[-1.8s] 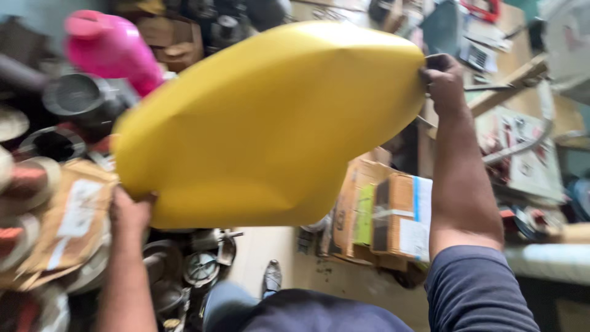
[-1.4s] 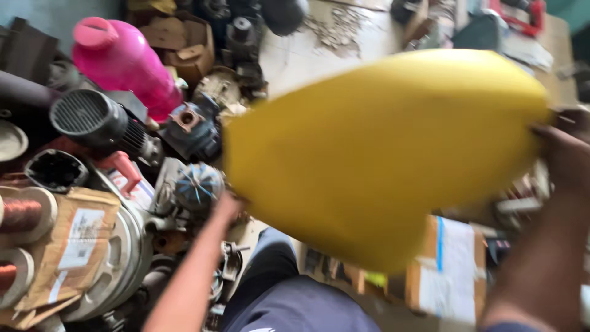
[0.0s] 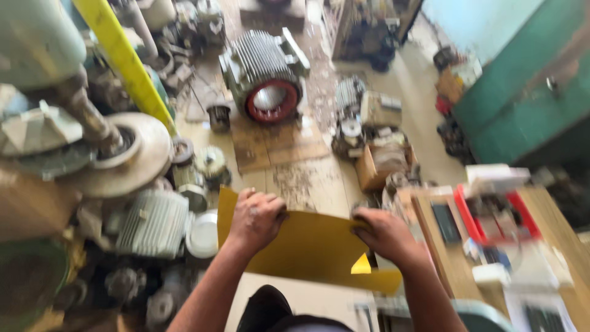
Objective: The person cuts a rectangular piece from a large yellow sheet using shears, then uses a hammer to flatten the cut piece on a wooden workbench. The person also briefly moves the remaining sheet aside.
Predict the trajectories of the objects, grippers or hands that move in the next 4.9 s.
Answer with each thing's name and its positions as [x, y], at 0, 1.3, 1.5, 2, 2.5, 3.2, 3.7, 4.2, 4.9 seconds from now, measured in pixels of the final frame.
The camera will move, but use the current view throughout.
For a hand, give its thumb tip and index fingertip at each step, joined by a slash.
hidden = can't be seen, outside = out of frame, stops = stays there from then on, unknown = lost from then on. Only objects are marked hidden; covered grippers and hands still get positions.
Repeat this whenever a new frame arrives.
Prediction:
large yellow sheet: [309, 247] [349, 30] [349, 20] outside outside outside outside outside outside
left hand: [286, 217]/[280, 214] [332, 8]/[329, 8] [328, 1]/[325, 4] outside outside outside outside outside outside
right hand: [352, 232]/[355, 221] [376, 20]/[374, 19] [372, 2]/[370, 1] outside outside outside outside outside outside

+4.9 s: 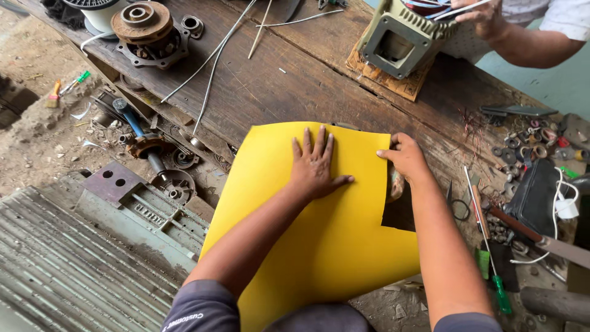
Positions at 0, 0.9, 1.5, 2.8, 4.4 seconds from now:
large yellow sheet: [304, 217] [302, 213] [291, 210] [272, 226] [200, 221]
rusty round pump casing: [395, 183] [395, 183] [395, 183] [395, 183] [351, 186]
left hand: [351, 183]/[328, 137] [352, 171]/[332, 128] [351, 167]/[344, 135] outside outside
right hand: [380, 152]/[386, 146] [376, 148]/[388, 125] [366, 145]/[386, 114] [340, 134]/[355, 107] [360, 151]/[364, 150]

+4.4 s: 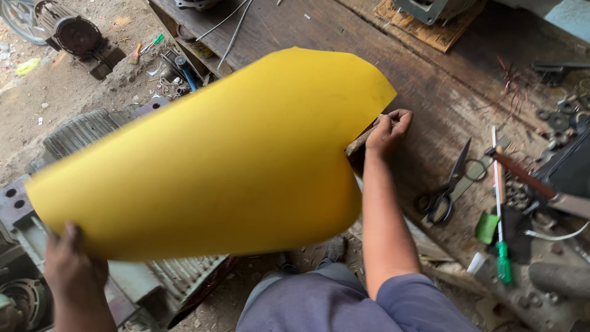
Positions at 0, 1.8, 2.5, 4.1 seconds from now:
large yellow sheet: [221, 161] hidden [30, 216] [48, 181]
rusty round pump casing: [361, 143] [321, 108] stops
right hand: [386, 118]/[391, 117] [257, 110]/[244, 67] [234, 139]/[203, 139] [269, 108]/[245, 91]

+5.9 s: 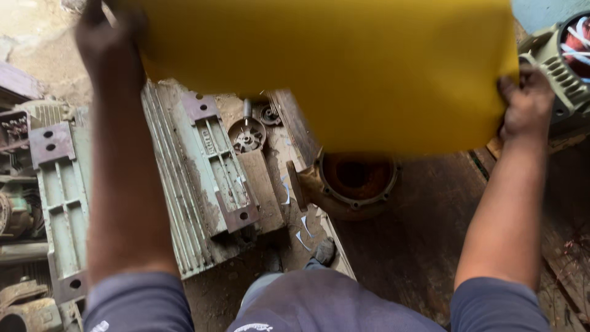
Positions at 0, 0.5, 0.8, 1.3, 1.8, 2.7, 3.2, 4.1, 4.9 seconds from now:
large yellow sheet: [341, 60] [323, 73] [321, 87] [332, 104] [316, 114] [325, 111] [330, 104] [335, 102] [339, 116]
right hand: [502, 77]/[510, 74] [464, 90]/[463, 85] [450, 114]/[451, 112] [461, 124]/[466, 120] [448, 149]/[460, 140] [488, 177]/[493, 171] [466, 150]/[476, 143] [441, 113]/[455, 109] [448, 126]/[465, 116]

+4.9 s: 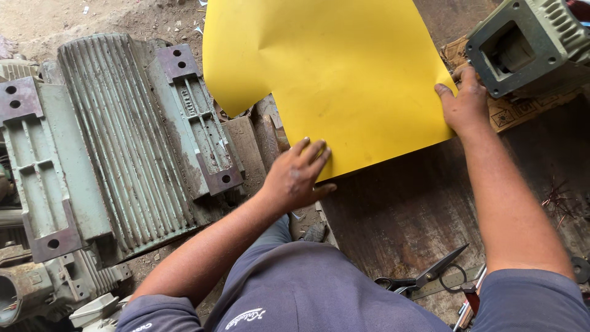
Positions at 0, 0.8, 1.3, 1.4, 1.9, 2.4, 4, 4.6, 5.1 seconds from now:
large yellow sheet: [323, 74] [317, 73] [315, 73] [314, 72] [310, 62] [309, 59] [299, 43] [284, 34] [301, 64]
black-handled metal shears: [424, 279] [424, 279] [424, 279] [424, 279] [424, 279] [424, 279] [417, 288] [559, 170] [435, 222]
left hand: [329, 183]/[325, 146] [352, 128]/[341, 82] [356, 125]/[341, 79] [356, 125]/[341, 79] [362, 135]/[354, 85] [357, 136]/[357, 93] [377, 151]/[389, 110] [371, 147]/[382, 105] [355, 151]/[365, 108]
right hand: [437, 87]/[455, 76] [354, 153]/[356, 116] [355, 154]/[357, 115] [355, 154]/[360, 114] [373, 157]/[382, 117] [365, 163]/[378, 114] [402, 292]/[413, 300] [553, 244]/[563, 215] [450, 269]/[428, 259]

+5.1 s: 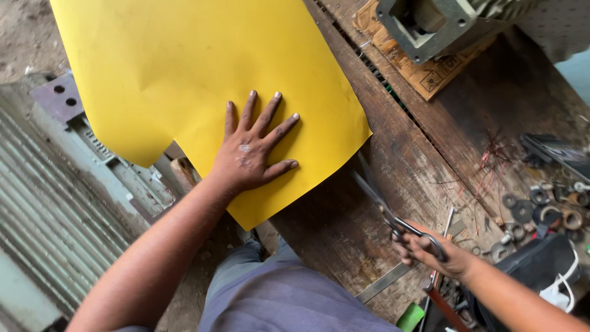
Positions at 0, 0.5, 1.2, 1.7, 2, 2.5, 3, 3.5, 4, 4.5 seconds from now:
large yellow sheet: [207, 88] [231, 98] [232, 108] [224, 108] [225, 104] [214, 88] [242, 85] [213, 84] [213, 93] [216, 94]
black-handled metal shears: [392, 217] [373, 193] [367, 195] [367, 196] [420, 188] stops
left hand: [297, 164]/[295, 116] [288, 168]/[286, 120] [287, 167]/[286, 118] [287, 167]/[286, 118] [288, 168]/[285, 119] [288, 165]/[286, 116] [287, 165]/[285, 115] [287, 164]/[286, 112] [292, 163]/[291, 111] [293, 161]/[286, 106]
right hand: [417, 245]/[397, 236] [389, 234]/[369, 220] [371, 240]/[366, 223] [377, 233]/[371, 221] [442, 234]/[443, 199] [359, 162]/[364, 125] [369, 127]/[379, 83] [285, 162]/[293, 106] [296, 162]/[303, 105] [296, 173]/[309, 101]

